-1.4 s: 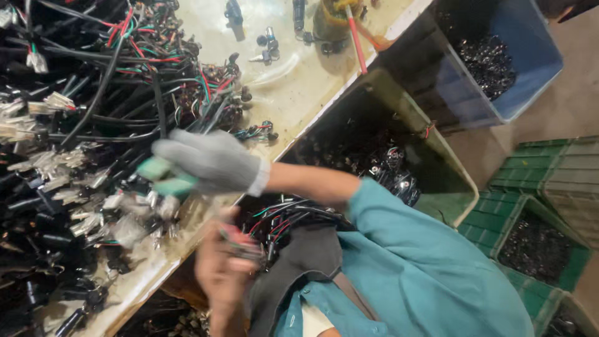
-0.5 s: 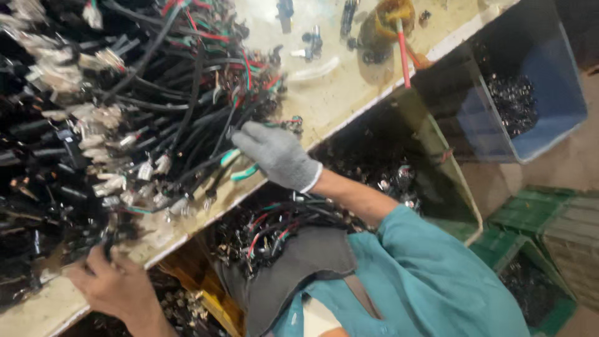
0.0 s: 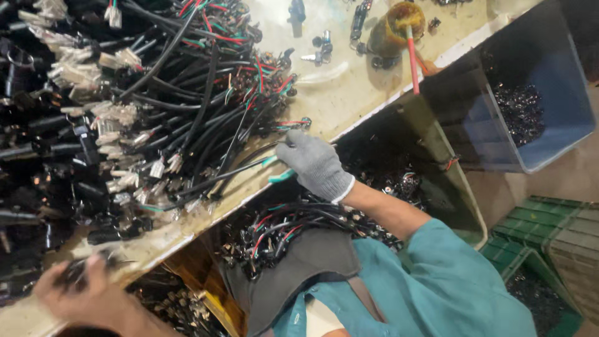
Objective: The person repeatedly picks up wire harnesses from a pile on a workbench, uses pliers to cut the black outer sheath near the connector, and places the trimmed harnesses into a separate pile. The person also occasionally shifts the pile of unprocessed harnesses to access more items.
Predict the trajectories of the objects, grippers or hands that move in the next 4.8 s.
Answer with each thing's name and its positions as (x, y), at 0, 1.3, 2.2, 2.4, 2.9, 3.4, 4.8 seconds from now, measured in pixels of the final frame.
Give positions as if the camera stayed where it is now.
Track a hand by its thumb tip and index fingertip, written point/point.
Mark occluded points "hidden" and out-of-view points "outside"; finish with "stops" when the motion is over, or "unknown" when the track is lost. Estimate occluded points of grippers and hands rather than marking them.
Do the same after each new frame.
teal-handled pliers: (279, 168) (301, 174) (272, 157) (292, 158) (269, 150) (308, 174) (264, 160)
black wire harness: (217, 179) (203, 200) hidden hidden hidden hidden hidden
black lock barrel: (80, 271) (249, 233) hidden hidden hidden hidden hidden
black wire harness: hidden hidden hidden (225, 176) (217, 190) (214, 194) hidden
black lock barrel: hidden hidden hidden (74, 238) (251, 212) (265, 204) hidden
left hand: (96, 259)/(64, 264) (260, 226)/(252, 208) (87, 239)/(49, 249) (83, 228)/(57, 234) (244, 218)/(258, 200) (279, 208)/(268, 190) (127, 245)/(125, 224)
right hand: (297, 161)/(286, 153) (270, 211)/(261, 200) (279, 148)/(274, 130) (287, 146)/(284, 135) (263, 156)/(264, 142) (288, 180)/(291, 180) (278, 144)/(265, 138)

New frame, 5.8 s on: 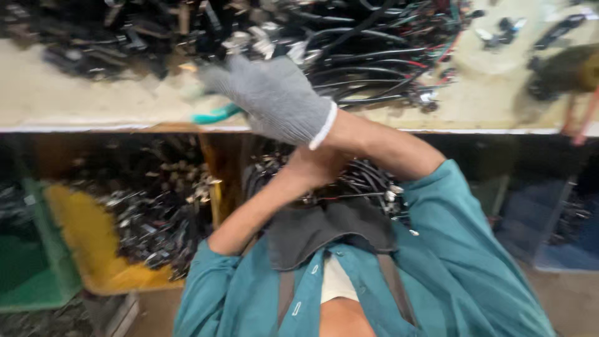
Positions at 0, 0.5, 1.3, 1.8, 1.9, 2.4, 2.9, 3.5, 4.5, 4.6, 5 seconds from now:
teal-handled pliers: (215, 105) (364, 131) (352, 138) (328, 197) (346, 186) (455, 131) (421, 88) (365, 91) (406, 113) (432, 113) (401, 155)
black lock barrel: (269, 135) (301, 120) (286, 131) (318, 157) (316, 165) (333, 176) hidden hidden hidden hidden hidden
black wire harness: hidden (350, 109) (320, 80) (307, 108) (317, 124) (317, 125) (355, 165) hidden hidden hidden hidden
black lock barrel: hidden hidden hidden hidden hidden hidden hidden hidden (310, 242) (301, 220) (323, 167)
left hand: (360, 150)/(362, 126) (313, 113)/(317, 104) (288, 124)/(290, 113) (329, 162)/(334, 149) (332, 165)/(334, 151) (344, 183)/(346, 142) (304, 180)/(313, 156) outside (312, 250)/(324, 255) (316, 229)/(321, 221) (340, 191)/(345, 162)
right hand: (229, 107)/(214, 79) (370, 130)/(381, 104) (368, 132)/(374, 125) (337, 177)/(337, 166) (339, 192)/(340, 172) (409, 153)/(410, 153) (432, 69)/(432, 58) (365, 85)/(381, 71) (397, 116)/(402, 100) (397, 123)/(407, 112) (367, 168)/(379, 155)

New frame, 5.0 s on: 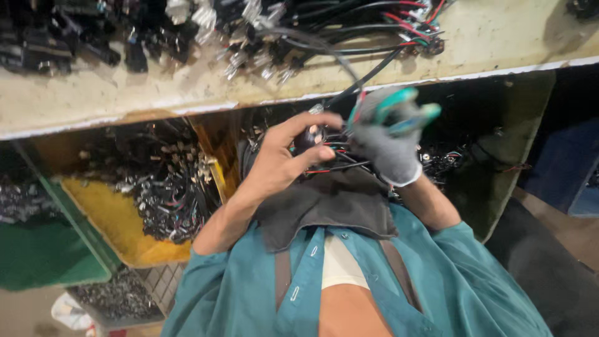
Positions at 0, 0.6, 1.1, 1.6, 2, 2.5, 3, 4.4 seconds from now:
teal-handled pliers: (401, 112) (374, 115) (455, 59) (468, 53) (374, 108) (430, 47) (380, 127) (409, 71)
black lock barrel: (309, 138) (319, 139) (366, 156) hidden hidden hidden hidden hidden
black wire harness: (320, 47) (307, 47) (298, 112) hidden hidden hidden hidden hidden
black lock barrel: hidden hidden hidden hidden (149, 58) (296, 140) (322, 135) hidden
black wire harness: hidden hidden (336, 50) (336, 50) (327, 61) (334, 43) (289, 70) hidden
left hand: (329, 162)/(333, 128) (334, 141)/(328, 111) (340, 167)/(370, 126) (173, 97)/(137, 49) (160, 56)/(136, 43) (324, 155)/(313, 125) (337, 144)/(336, 114) (152, 21)/outside
right hand: (363, 131)/(375, 114) (348, 122)/(348, 119) (390, 81)/(398, 69) (452, 45)/(463, 17) (400, 101)/(403, 81) (396, 67)/(397, 54) (350, 126)/(354, 127) (402, 77)/(408, 46)

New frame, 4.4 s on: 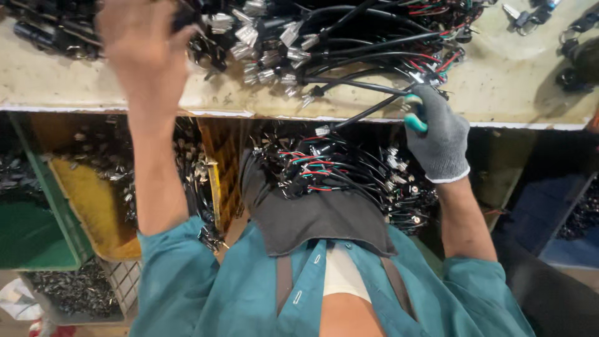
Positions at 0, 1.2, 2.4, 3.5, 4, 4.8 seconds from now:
teal-handled pliers: (414, 112) (508, 172) (371, 113) (362, 196) (485, 179) (413, 71)
black lock barrel: (183, 19) (337, 157) hidden hidden hidden hidden
black wire harness: (356, 84) (293, 108) hidden hidden hidden hidden
black lock barrel: hidden hidden (174, 42) (310, 152) (321, 158) (288, 175)
black wire harness: hidden hidden (312, 84) (348, 144) (273, 107) (342, 163)
left hand: (194, 29)/outside (343, 172)/(347, 149) (187, 47)/(162, 25) (324, 162)/(333, 136) (331, 171)/(335, 149) (290, 165)/(289, 139)
right hand: (407, 116)/(416, 91) (398, 150)/(397, 146) (386, 115)/(390, 89) (327, 190)/(329, 171) (360, 157)/(360, 153) (411, 85)/(425, 60)

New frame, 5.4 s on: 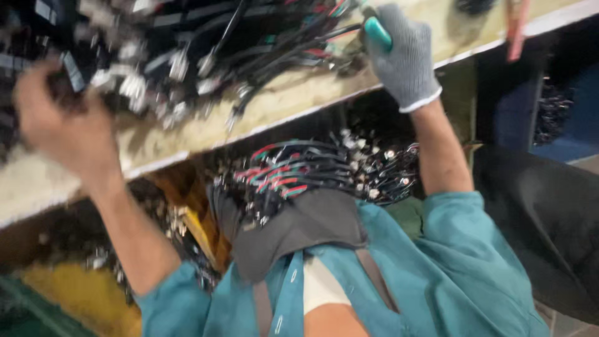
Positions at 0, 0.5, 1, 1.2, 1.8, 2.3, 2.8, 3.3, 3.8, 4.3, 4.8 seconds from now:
teal-handled pliers: (375, 30) (370, 49) (304, 103) (326, 88) (312, 88) (343, 94) (413, 147) (336, 21) (299, 95) (328, 78) (308, 123)
black lock barrel: (66, 86) (159, 110) (251, 133) (232, 156) (245, 126) (258, 142) (286, 170) (263, 179) hidden hidden hidden
black wire harness: hidden hidden (261, 68) (278, 62) (271, 54) (266, 65) (254, 132) (310, 154) hidden hidden hidden
black wire harness: hidden hidden hidden hidden hidden hidden hidden hidden hidden (254, 53) (251, 68)
left hand: (91, 99)/(61, 73) (310, 120)/(305, 64) (264, 138)/(254, 105) (253, 156)/(238, 141) (255, 126)/(248, 104) (269, 140)/(274, 124) (297, 168)/(296, 148) (276, 193)/(274, 165) (59, 10)/outside (265, 156)/(272, 131) (280, 149)/(272, 124)
right hand: (368, 35)/(372, 26) (360, 42)/(363, 37) (308, 100)/(310, 77) (311, 86)/(327, 67) (315, 87)/(326, 79) (307, 103)/(316, 95) (315, 164)/(315, 155) (342, 21)/outside (317, 101)/(310, 85) (314, 85)/(313, 71) (288, 135)/(289, 131)

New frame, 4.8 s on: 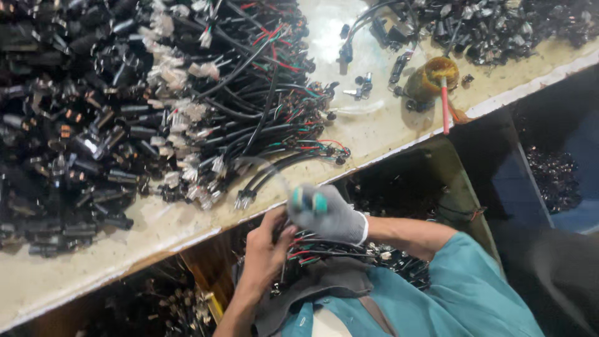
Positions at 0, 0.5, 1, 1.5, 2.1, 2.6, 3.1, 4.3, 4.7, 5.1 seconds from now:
teal-handled pliers: (309, 200) (380, 179) (350, 159) (258, 139) (368, 150) (315, 165) (370, 187) (306, 192) (303, 185) (329, 195)
black lock barrel: (283, 225) (305, 235) hidden hidden hidden hidden hidden hidden hidden hidden
black wire harness: (267, 168) (273, 188) hidden hidden hidden hidden hidden hidden hidden hidden
black lock barrel: hidden hidden hidden hidden (141, 218) (250, 226) (287, 230) (280, 300) stops
black wire harness: hidden hidden hidden hidden (279, 138) (280, 140) (278, 168) (332, 264) stops
black lock barrel: hidden hidden hidden hidden hidden hidden hidden hidden (137, 185) (271, 226)
black wire harness: hidden hidden hidden hidden (272, 204) (272, 204) (272, 204) (272, 204) (270, 199) (256, 189)
left hand: (292, 225)/(285, 206) (317, 239)/(311, 218) (307, 257)/(326, 219) (179, 218)/(148, 210) (152, 213)/(132, 209) (253, 226)/(249, 209) (297, 233)/(293, 216) (199, 213)/(192, 202) (145, 167)/(114, 166) (273, 226)/(280, 211)
right hand: (295, 211)/(296, 208) (319, 206)/(320, 201) (325, 153)/(326, 146) (270, 130)/(265, 116) (333, 153)/(331, 147) (311, 172)/(313, 168) (314, 216)/(311, 205) (310, 185)/(304, 177) (314, 182)/(305, 169) (303, 205)/(296, 194)

